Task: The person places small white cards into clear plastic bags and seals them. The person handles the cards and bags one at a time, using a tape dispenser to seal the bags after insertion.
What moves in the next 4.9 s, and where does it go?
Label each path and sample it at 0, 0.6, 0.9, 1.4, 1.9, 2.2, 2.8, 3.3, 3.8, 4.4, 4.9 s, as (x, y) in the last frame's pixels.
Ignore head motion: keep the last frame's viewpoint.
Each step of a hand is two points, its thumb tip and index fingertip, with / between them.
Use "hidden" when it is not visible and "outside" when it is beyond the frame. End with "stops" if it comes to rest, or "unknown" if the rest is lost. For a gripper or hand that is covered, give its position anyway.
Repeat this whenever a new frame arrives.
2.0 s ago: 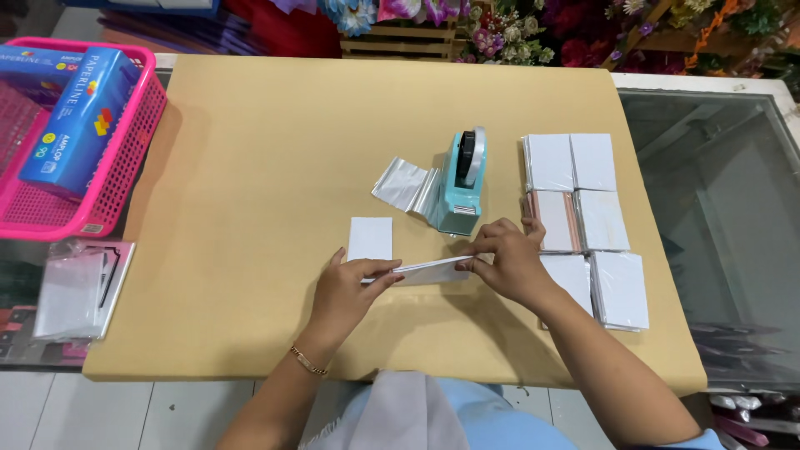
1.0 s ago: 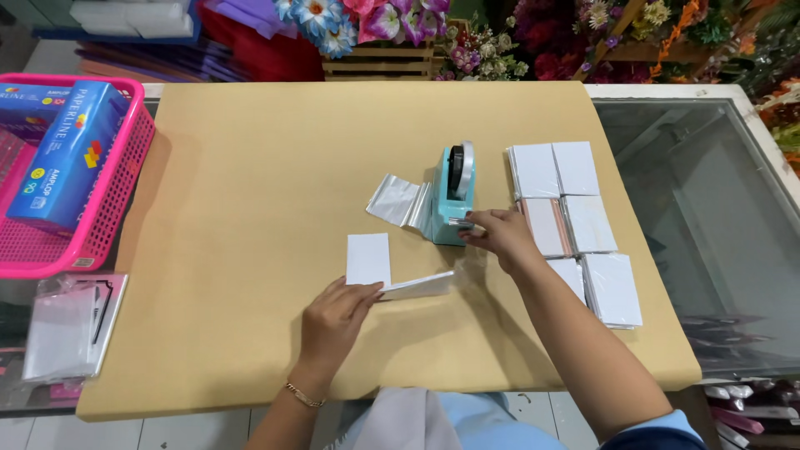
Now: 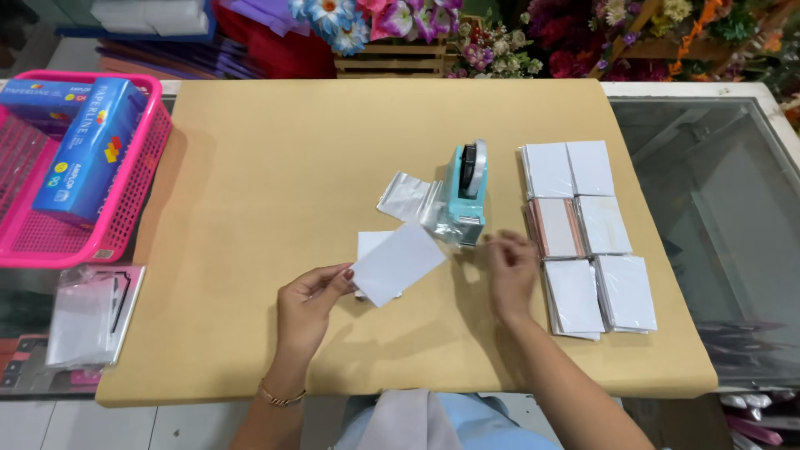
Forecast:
white cards in a clear plastic bag: (398, 264) (457, 293) (460, 296) (459, 284) (447, 294) (445, 291) (455, 284) (465, 312) (461, 315) (477, 328) (476, 334)
left hand: (349, 274)/(348, 264) (430, 280)/(433, 269) (437, 282)/(437, 272) (436, 285)/(442, 278) (440, 299)/(442, 300) (440, 294)/(440, 292) (423, 276)/(417, 258) (483, 332)/(477, 282) (474, 333)/(470, 285) (495, 345)/(482, 293) (498, 353)/(477, 294)
right hand: (488, 243)/(485, 248) (442, 272)/(447, 271) (443, 269)/(448, 266) (451, 275)/(455, 273) (447, 292)/(457, 291) (455, 291)/(453, 288) (492, 288)/(488, 281) (481, 307)/(483, 305) (555, 264)/(543, 255) (481, 328)/(484, 298) (478, 330)/(486, 312)

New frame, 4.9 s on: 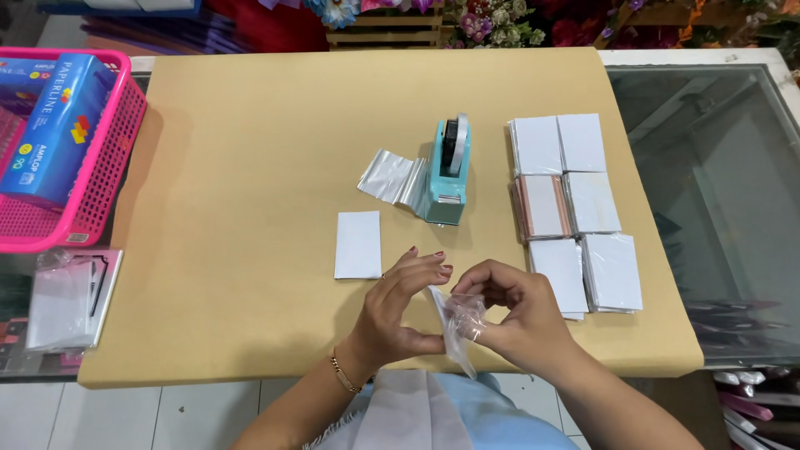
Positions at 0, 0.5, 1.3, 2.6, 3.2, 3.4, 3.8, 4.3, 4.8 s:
white cards in a clear plastic bag: (444, 320) (443, 306) (443, 296) (428, 284) (426, 280) (427, 276) (418, 273) stops
left hand: (466, 339)/(444, 280) (466, 327)/(442, 266) (463, 306)/(448, 258) (446, 286)/(436, 252) (438, 281)/(433, 250) (434, 265)/(436, 243) (432, 278)/(421, 243) (439, 275)/(421, 254) (449, 301)/(424, 253)
right hand: (447, 316)/(456, 298) (455, 306)/(455, 284) (453, 299)/(456, 263) (458, 277)/(469, 274) (430, 308)/(436, 278) (441, 278)/(439, 275) (444, 273)/(429, 274) (459, 295)/(461, 264) (435, 304)/(442, 284)

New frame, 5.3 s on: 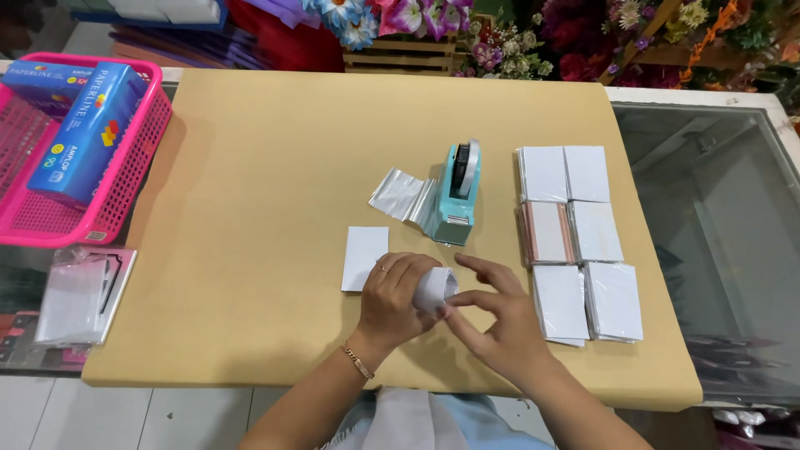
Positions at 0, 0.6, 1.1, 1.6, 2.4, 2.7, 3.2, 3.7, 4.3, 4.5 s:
white cards in a clear plastic bag: (431, 290) (432, 297) (437, 304) (430, 290) (428, 273) (433, 272) (430, 270) (435, 281) (427, 273) (437, 279)
left hand: (453, 302)/(436, 267) (447, 303)/(439, 272) (446, 305)/(445, 277) (457, 298)/(432, 263) (432, 271)/(429, 249) (432, 272)/(434, 244) (443, 271)/(429, 244) (450, 283)/(436, 253) (451, 291)/(421, 243) (434, 286)/(424, 264)
right hand: (445, 309)/(443, 303) (461, 294)/(462, 269) (458, 302)/(446, 260) (447, 308)/(454, 297) (434, 284)/(438, 280) (435, 287)/(451, 286) (444, 285)/(449, 277) (451, 284)/(469, 248) (450, 282)/(474, 250) (464, 274)/(465, 265)

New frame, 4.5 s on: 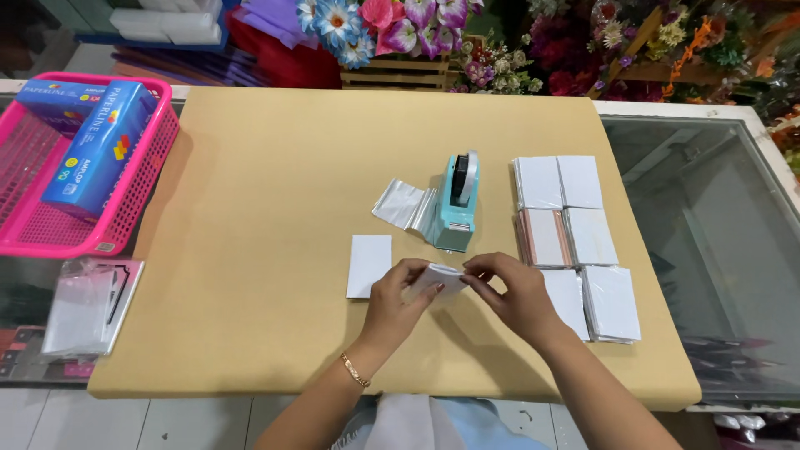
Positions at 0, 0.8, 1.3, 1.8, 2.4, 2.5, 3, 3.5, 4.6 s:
white cards in a clear plastic bag: (440, 281) (440, 287) (455, 282) (441, 277) (428, 279) (422, 276) (422, 286) (441, 308) (447, 285)
left hand: (437, 289)/(428, 267) (440, 289)/(441, 273) (441, 285)/(448, 279) (431, 282)/(432, 278) (418, 284)/(418, 280) (413, 282)/(414, 277) (404, 268)/(407, 264) (424, 274)/(425, 267) (440, 283)/(441, 280)
right hand: (467, 276)/(468, 267) (459, 286)/(459, 284) (466, 280)/(476, 245) (471, 239)/(473, 228) (471, 215)/(468, 221) (469, 222)/(470, 226) (454, 252)/(453, 255) (448, 270)/(447, 265) (447, 296)/(446, 279)

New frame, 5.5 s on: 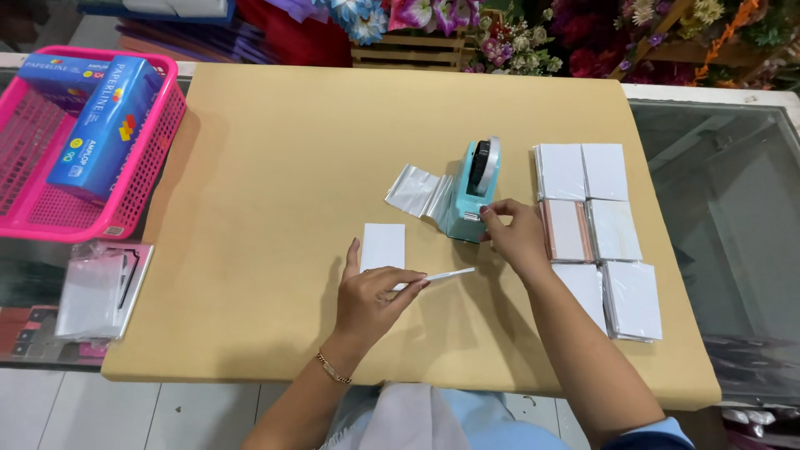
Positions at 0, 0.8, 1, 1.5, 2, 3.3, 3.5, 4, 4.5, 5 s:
white cards in a clear plastic bag: (435, 278) (427, 267) (436, 277) (461, 308) (472, 295) (579, 305) stops
small stack of white cards: (382, 255) (382, 255) (382, 255) (382, 255) (382, 255) (382, 255) (382, 255) (380, 255) (422, 279) (457, 279)
left hand: (422, 282)/(423, 278) (401, 263)/(399, 259) (407, 265)/(406, 259) (434, 282)/(436, 273) (456, 290)/(456, 286) (383, 273)/(379, 248) (382, 285)/(359, 256) (373, 279)/(360, 260) (414, 293)/(406, 256) (414, 234)/(423, 205)
right hand: (484, 211)/(483, 213) (473, 241)/(472, 245) (486, 241)/(485, 243) (451, 271)/(453, 268) (466, 273)/(474, 276) (564, 341)/(575, 316) (550, 303)/(545, 291) (383, 259)/(399, 248) (434, 283)/(421, 271) (479, 282)/(476, 265)

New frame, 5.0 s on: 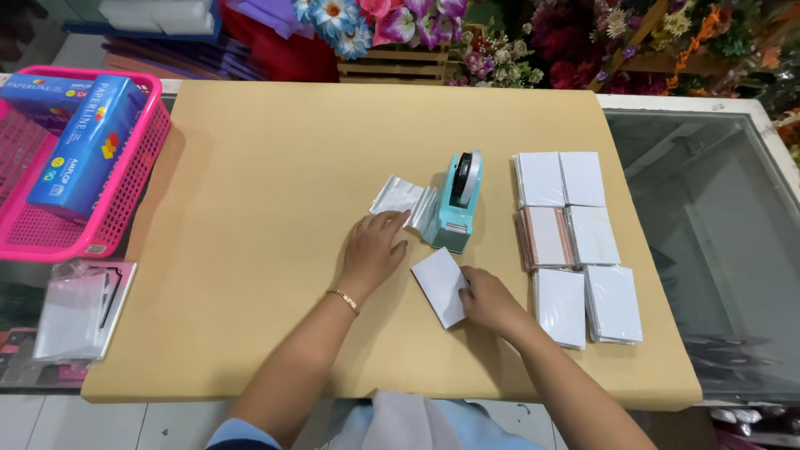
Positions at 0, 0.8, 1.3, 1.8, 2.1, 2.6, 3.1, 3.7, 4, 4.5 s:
small stack of white cards: (442, 288) (434, 302) (446, 289) stops
empty clear plastic bag: (398, 204) (402, 197) (402, 197) (400, 196) (400, 195) (293, 138) (368, 264) (425, 299) (427, 306) (434, 344)
left hand: (400, 244)/(408, 216) (398, 208)/(400, 204) (405, 200)/(402, 198) (404, 201)/(403, 198) (406, 180)/(402, 178) (246, 134)/(240, 130) (360, 245)/(354, 240) (394, 298)/(396, 287) (396, 299)/(403, 286) (433, 335)/(431, 333)
right hand: (465, 290)/(461, 273) (414, 274)/(412, 259) (383, 262)/(393, 228) (368, 256)/(413, 219) (361, 265)/(414, 238) (365, 268)/(414, 237) (379, 311)/(423, 208) (460, 272)/(455, 261) (463, 284)/(453, 276) (421, 373)/(432, 300)

